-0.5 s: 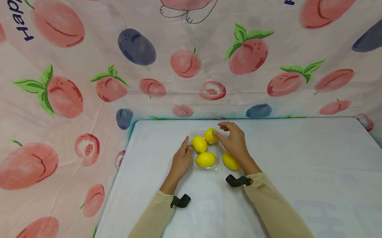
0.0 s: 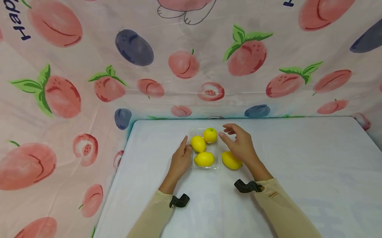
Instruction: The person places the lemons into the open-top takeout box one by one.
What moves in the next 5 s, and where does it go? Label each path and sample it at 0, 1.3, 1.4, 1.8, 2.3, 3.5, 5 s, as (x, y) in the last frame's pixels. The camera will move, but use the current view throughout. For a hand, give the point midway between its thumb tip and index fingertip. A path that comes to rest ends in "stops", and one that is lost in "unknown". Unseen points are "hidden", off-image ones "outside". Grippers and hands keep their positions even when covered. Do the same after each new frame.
yellow lemon: (232, 160) (232, 160) (232, 160) (232, 160) (231, 161) (233, 157) (230, 149)
right hand: (221, 130) (235, 156) (234, 158) (233, 160) (233, 163) (235, 158) (230, 147)

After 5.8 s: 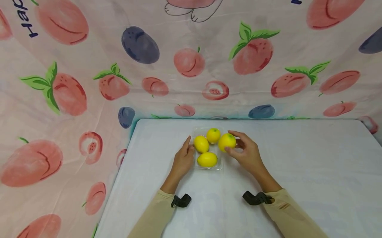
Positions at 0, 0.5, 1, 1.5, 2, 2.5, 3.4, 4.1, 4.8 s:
yellow lemon: (227, 143) (219, 139) (215, 142) (215, 144) (215, 145) (214, 145) (213, 147) stops
right hand: (227, 140) (219, 138) (215, 140) (214, 143) (213, 141) (213, 141) (211, 144) stops

